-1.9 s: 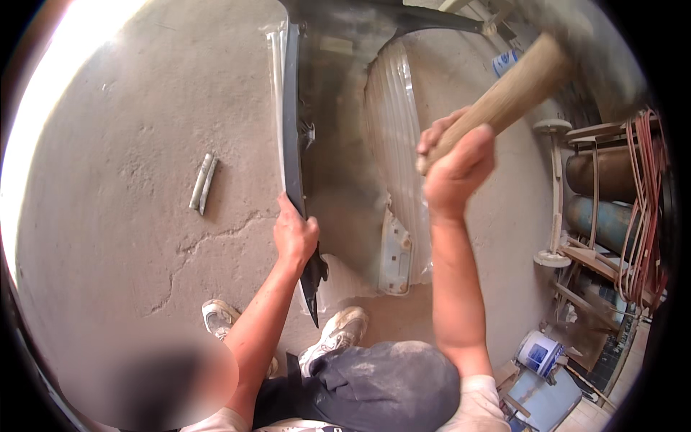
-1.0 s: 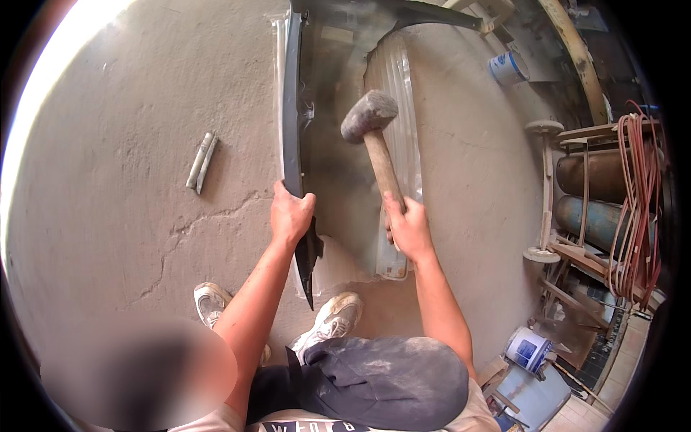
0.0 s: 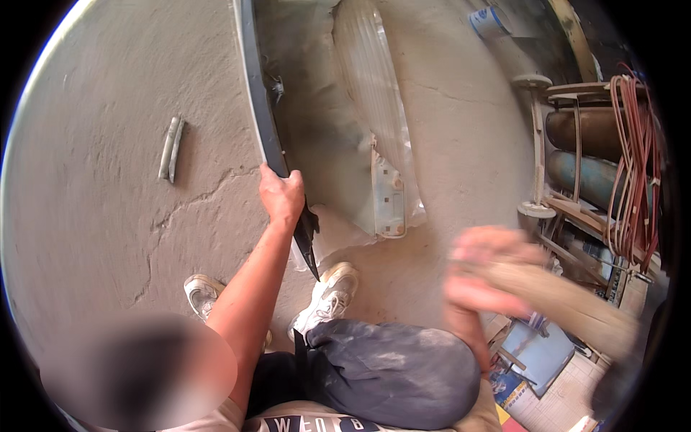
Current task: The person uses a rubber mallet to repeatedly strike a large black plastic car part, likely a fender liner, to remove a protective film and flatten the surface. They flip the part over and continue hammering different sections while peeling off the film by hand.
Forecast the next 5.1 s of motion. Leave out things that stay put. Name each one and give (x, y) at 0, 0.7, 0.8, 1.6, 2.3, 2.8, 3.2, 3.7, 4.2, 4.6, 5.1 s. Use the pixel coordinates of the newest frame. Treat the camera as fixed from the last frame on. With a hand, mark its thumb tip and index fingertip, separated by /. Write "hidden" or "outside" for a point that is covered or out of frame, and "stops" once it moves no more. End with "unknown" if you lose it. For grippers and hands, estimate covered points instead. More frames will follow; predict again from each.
rubber mallet with wooden handle: (588, 319) (391, 180) (395, 156) (505, 110) (566, 102) (421, 122) (409, 139) (619, 203) (612, 101) (366, 126) (606, 314)
black car fender: (308, 108) (332, 106) (327, 105) (319, 101) (321, 102) (313, 99) (326, 95) (319, 98) stops
left hand: (291, 171)/(273, 163) (313, 169)/(293, 163) (316, 169)/(295, 163) (303, 167)/(281, 161) (304, 169)/(283, 162) (303, 177)/(283, 170) (309, 170)/(288, 162) (301, 172)/(283, 165) stops
right hand: (522, 325)/(505, 252) (397, 217)/(395, 240) (401, 195)/(392, 223) (530, 202)/(503, 228) (557, 210)/(533, 216) (418, 191)/(417, 214) (385, 206)/(392, 201) (603, 224)/(542, 134) (638, 166)/(555, 117) (396, 162)/(385, 197) (574, 337)/(566, 274)

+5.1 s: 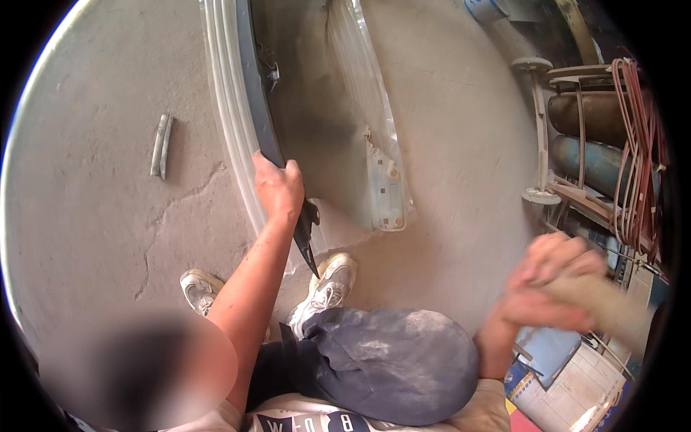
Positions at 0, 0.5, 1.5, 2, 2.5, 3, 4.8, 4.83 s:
rubber mallet with wooden handle: (615, 311) (617, 156) (365, 166) (413, 162) (490, 152) (426, 177) hidden hidden
black car fender: (302, 89) (312, 87) (325, 84) (318, 83) (314, 83) (307, 81) hidden hidden
left hand: (286, 164)/(267, 156) (296, 161)/(275, 152) (304, 157)/(279, 144) (297, 162)/(274, 147) (294, 163)/(269, 149) (294, 163)/(284, 147) outside/(375, 36) outside/(365, 57)
right hand: (580, 336)/(571, 265) (563, 266)/(536, 238) (371, 230)/(373, 245) (388, 233)/(389, 239) (496, 226)/(479, 237) (416, 161)/(433, 148) unknown

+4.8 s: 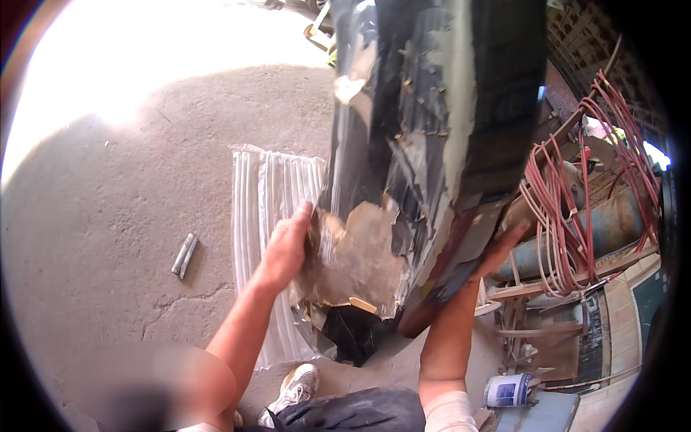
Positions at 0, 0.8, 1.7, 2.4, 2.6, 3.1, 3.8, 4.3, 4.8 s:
black car fender: (410, 157) (300, 187) (290, 217) (280, 235) (281, 236) (282, 240) (274, 243) stops
black paint flake: hidden hidden hidden hidden hidden (260, 270) (226, 232) (226, 248) (226, 248)
small yellow filler chip: (363, 305) (363, 305) (363, 305) (363, 305) (363, 305) (363, 305) (363, 305) (357, 298) (352, 294)
left hand: (298, 205)/(322, 229) (264, 257)/(277, 282) (267, 257)/(270, 276) (258, 266)/(273, 271) (259, 267)/(274, 271) (272, 269)/(264, 257) (250, 239)/(247, 229) (316, 307)/(314, 290) (318, 292)/(310, 292)
right hand: (528, 225)/(505, 190) (377, 193)/(356, 198) (325, 227)/(316, 237) (315, 242)/(308, 249) (321, 254)/(317, 259) (326, 282)/(322, 290) (323, 287)/(319, 292) (321, 286)/(313, 293) (321, 283)/(312, 291)

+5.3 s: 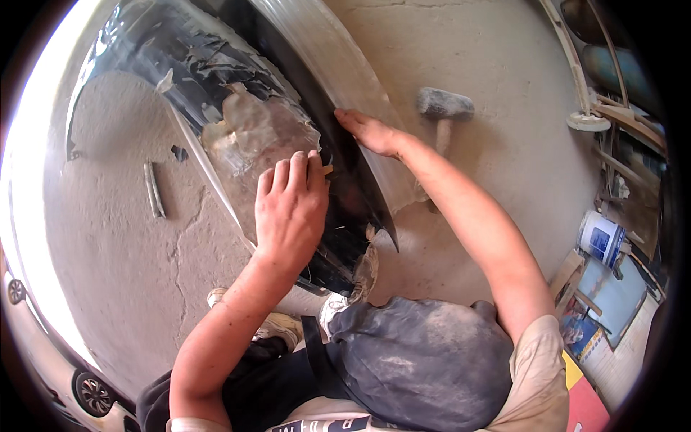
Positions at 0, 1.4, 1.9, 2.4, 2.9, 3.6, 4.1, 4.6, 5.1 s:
black car fender: (238, 92) (238, 85) (239, 83) (238, 86) (230, 72) (225, 72) (225, 65) (224, 65) (231, 68)
small yellow filler chip: (327, 170) (331, 169) (421, 243) stops
left hand: (319, 182)/(314, 153) (318, 180)/(309, 190) (365, 248)/(369, 214) (324, 168)/(311, 116) (270, 98)/(272, 83) (266, 108)/(268, 84) (281, 90)/(271, 81) (251, 103)/(238, 85) (216, 127)/(244, 127)
right hand: (336, 111)/(335, 122) (340, 112)/(340, 116) (342, 114)/(340, 118) (343, 118)/(343, 119) (305, 115)/(329, 79) (315, 107)/(329, 84) (313, 111)/(332, 83) (334, 101)/(336, 85) (346, 104)/(346, 115)

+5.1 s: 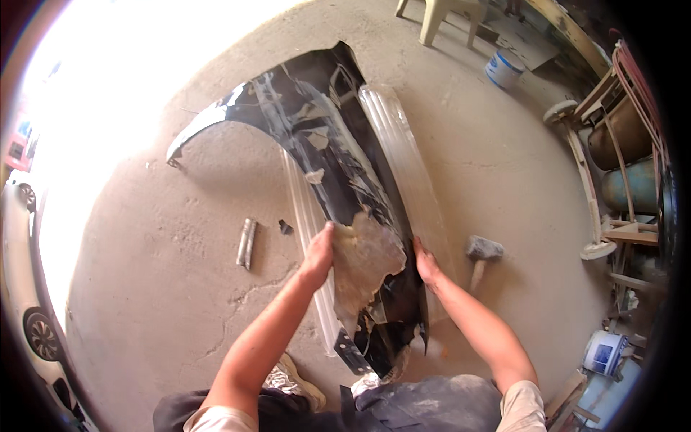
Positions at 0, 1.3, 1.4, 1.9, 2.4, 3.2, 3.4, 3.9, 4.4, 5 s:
black car fender: (348, 181) (324, 110) (318, 80) (287, 98) (306, 134) (310, 185) (316, 177) (337, 174) (330, 160) (319, 161)
left hand: (329, 223)/(346, 231) (312, 189)/(316, 167) (294, 170)/(296, 154) (238, 240)/(229, 230) (261, 247)/(247, 224) (247, 279)/(237, 270) (269, 274)/(256, 264) (300, 275)/(283, 268) (311, 422)/(314, 412) (296, 399)/(306, 393)
right hand: (418, 237)/(412, 244) (392, 203)/(362, 214) (372, 176)/(353, 176) (254, 85)/(280, 93) (324, 146)/(327, 145) (345, 138)/(347, 141) (351, 135)/(350, 143) (348, 171)/(363, 152) (376, 206)/(384, 162) (332, 299)/(345, 238)

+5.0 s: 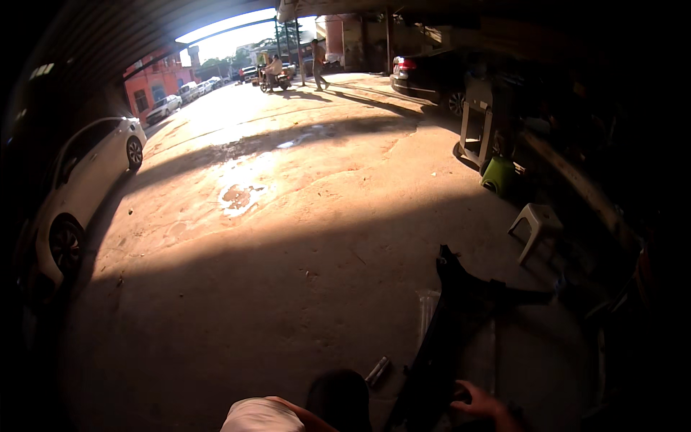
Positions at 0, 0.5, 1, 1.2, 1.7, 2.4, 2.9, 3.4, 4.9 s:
black car fender: (445, 340) (441, 341) (446, 339) (448, 339) (445, 336) (442, 352) (442, 352) (444, 359) (410, 370)
clear ribbed plastic cushion sheet: (475, 362) (475, 362) (475, 362) (475, 362) (475, 362) (475, 362) (475, 362) (488, 381) (437, 399)
left hand: outside outside outside outside (407, 403)/(417, 401) (370, 376)/(369, 372) (364, 414)/(353, 407) (396, 416)/(381, 404) (357, 407)/(345, 392)
right hand: (451, 405)/(459, 382) (420, 419)/(425, 398) (421, 422)/(423, 406) (420, 422)/(423, 407) (456, 396)/(461, 379) (496, 416)/(512, 404) (488, 419)/(500, 403) (476, 405)/(488, 399) (429, 420)/(425, 401)

